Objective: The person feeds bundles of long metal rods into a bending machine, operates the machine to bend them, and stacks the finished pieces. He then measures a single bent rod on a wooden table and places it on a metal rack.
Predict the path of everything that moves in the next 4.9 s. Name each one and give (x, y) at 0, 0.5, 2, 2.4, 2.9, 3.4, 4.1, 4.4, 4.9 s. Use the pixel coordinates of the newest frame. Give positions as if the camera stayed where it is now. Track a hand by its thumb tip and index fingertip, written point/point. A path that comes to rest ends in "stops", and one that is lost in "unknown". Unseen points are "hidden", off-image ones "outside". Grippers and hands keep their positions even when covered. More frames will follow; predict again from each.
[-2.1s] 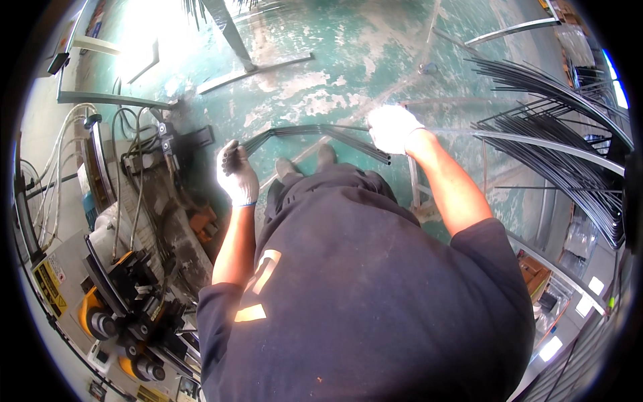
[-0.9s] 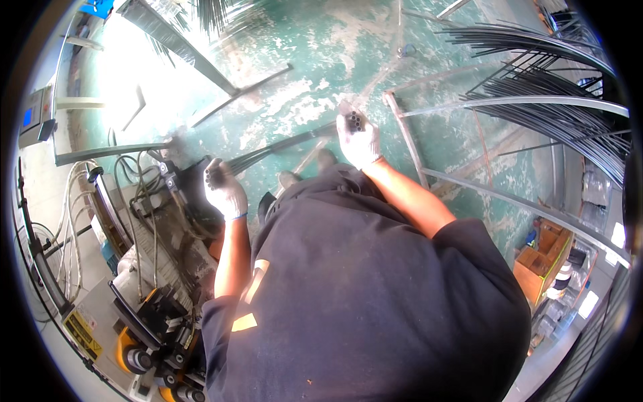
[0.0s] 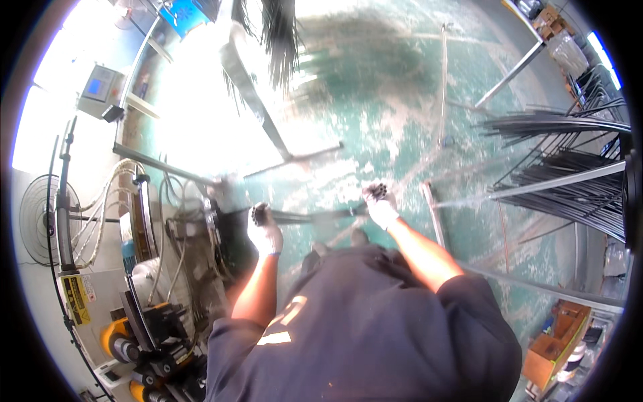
bundle of U-shaped black metal rods: (316, 216) (436, 213) outside outside outside hidden hidden hidden hidden
single U-shaped black metal rod: hidden hidden hidden hidden hidden hidden (225, 111) (313, 290) (444, 359)
left hand: (266, 209)/(264, 204) (322, 215)/(319, 204) (148, 102)/(155, 95) (169, 114)/(176, 110) (237, 190)/(240, 186) (242, 157)/(246, 155) (332, 270)/(334, 269) (374, 320)/(367, 312) (455, 369)/(451, 373)
right hand: (367, 192)/(364, 191) (275, 176)/(279, 162) outside outside outside outside (194, 169)/(186, 178) (327, 331)/(320, 341) (445, 370)/(445, 367)

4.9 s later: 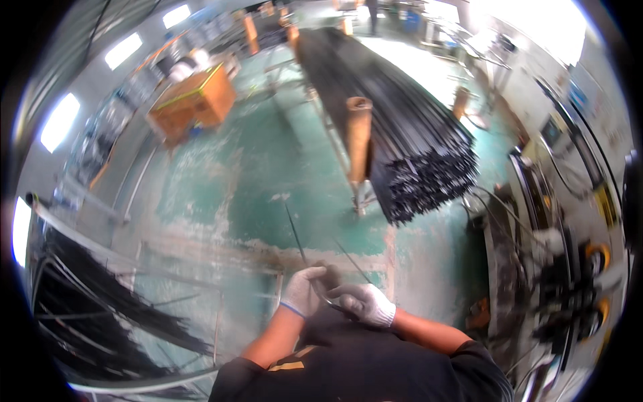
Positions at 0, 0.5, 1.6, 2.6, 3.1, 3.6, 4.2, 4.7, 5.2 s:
single U-shaped black metal rod: (337, 306) (282, 220) (235, 113) (219, 84) (211, 82) stops
left hand: (324, 269)/(329, 265) (247, 172)/(249, 161) (211, 124)/(209, 124) (204, 92)/(203, 95) (198, 91)/(196, 94) (201, 88)/(198, 90) (207, 87)/(206, 88) stops
right hand: (341, 299)/(337, 288) (307, 207)/(309, 216) (247, 89)/(251, 92) (224, 70)/(228, 72) (212, 70)/(216, 73) (212, 76)/(211, 75) stops

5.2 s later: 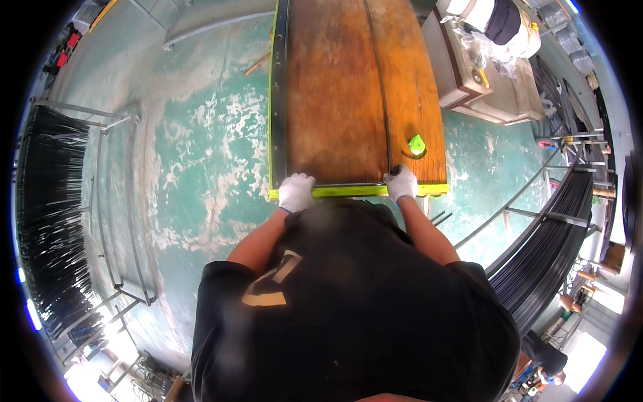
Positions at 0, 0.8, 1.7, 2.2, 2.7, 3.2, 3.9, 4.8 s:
single U-shaped black metal rod: (344, 184) (344, 185) (346, 184) (347, 184) (346, 186) (314, 198) (342, 183) (343, 182)
left hand: (316, 194)/(311, 185) (314, 193)/(314, 186) (312, 191)/(315, 186) (316, 192)/(318, 187) (351, 149)/(350, 150) (318, 127)/(323, 97) (297, 166)/(292, 153) (315, 194)/(312, 184)
right hand: (387, 175)/(395, 170) (380, 178)/(384, 173) (389, 172)/(397, 166) (389, 171)/(397, 165) (384, 170)/(387, 161) (347, 157)/(348, 154) (394, 146)/(396, 142) (387, 173)/(396, 167)

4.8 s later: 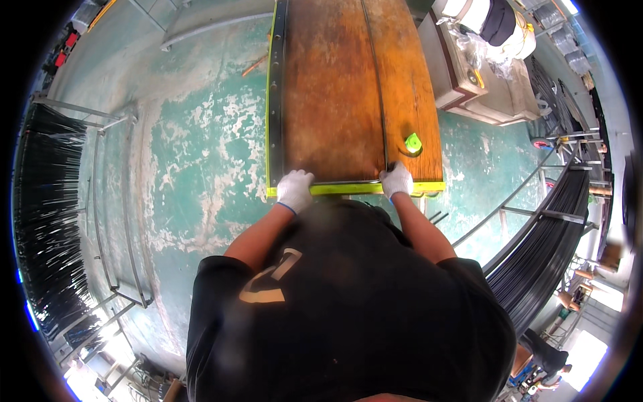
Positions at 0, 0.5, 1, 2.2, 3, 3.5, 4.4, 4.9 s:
green tape measure: (413, 143) (413, 143) (413, 143) (410, 141) (277, 149) (209, 140) (160, 80) (202, 28)
left hand: (313, 192)/(310, 182) (311, 195)/(310, 181) (312, 193)/(309, 183) (308, 190)/(305, 184) (287, 152)/(283, 132) (215, 151)/(218, 125) (174, 102)/(174, 108) (210, 26)/(207, 32)
right hand: (384, 172)/(392, 166) (384, 172)/(392, 167) (384, 172)/(392, 168) (405, 150)/(416, 134) (274, 167)/(287, 141) (211, 155)/(216, 137) (352, 4)/(351, 10) (344, 14)/(370, 15)

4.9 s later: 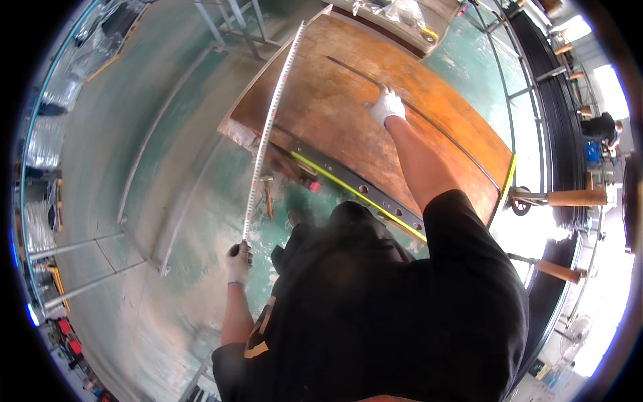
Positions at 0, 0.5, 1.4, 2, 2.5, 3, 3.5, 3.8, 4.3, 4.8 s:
green tape measure: (240, 251) (225, 233) (223, 231) (221, 224) (219, 222) (219, 223) (227, 225) (247, 236) (291, 253) (366, 264)
left hand: (245, 242)/(249, 248) (231, 226)/(234, 235) (229, 224)/(229, 232) (226, 216)/(224, 223) (224, 215)/(222, 222) (224, 216)/(223, 224) (232, 216)/(236, 224) (252, 228)/(257, 236) (294, 243)/(298, 248) (369, 251)/(370, 256)
right hand: (366, 104)/(384, 84) (353, 102)/(372, 79) stops

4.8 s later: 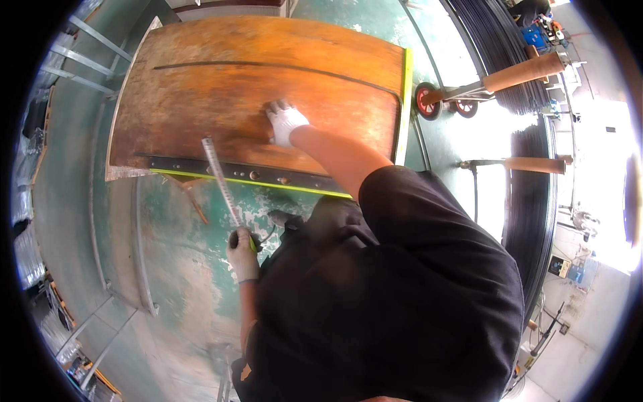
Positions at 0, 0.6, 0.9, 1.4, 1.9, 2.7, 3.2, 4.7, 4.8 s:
single U-shaped black metal rod: (396, 141) (396, 141) (396, 141) (396, 141) (396, 141) (396, 141) (396, 141) (383, 148) (380, 145)
green tape measure: (244, 241) (341, 228) (331, 254) (358, 261) (367, 259) (356, 257) (351, 255) (361, 224) (361, 225)
left hand: (240, 228)/(248, 231) (346, 217)/(346, 223) (339, 245)/(332, 250) (361, 251)/(359, 256) (371, 249)/(369, 256) (362, 248)/(359, 254) (357, 245)/(355, 251) (359, 215)/(358, 213) (359, 217)/(358, 215)
right hand: (270, 143)/(267, 118) (362, 150)/(359, 153) (386, 114)/(387, 116) (391, 97)/(386, 83) (389, 97)/(383, 84) (389, 95)/(383, 87) (388, 93)/(382, 85) (360, 93)/(358, 78) (359, 93)/(354, 79)

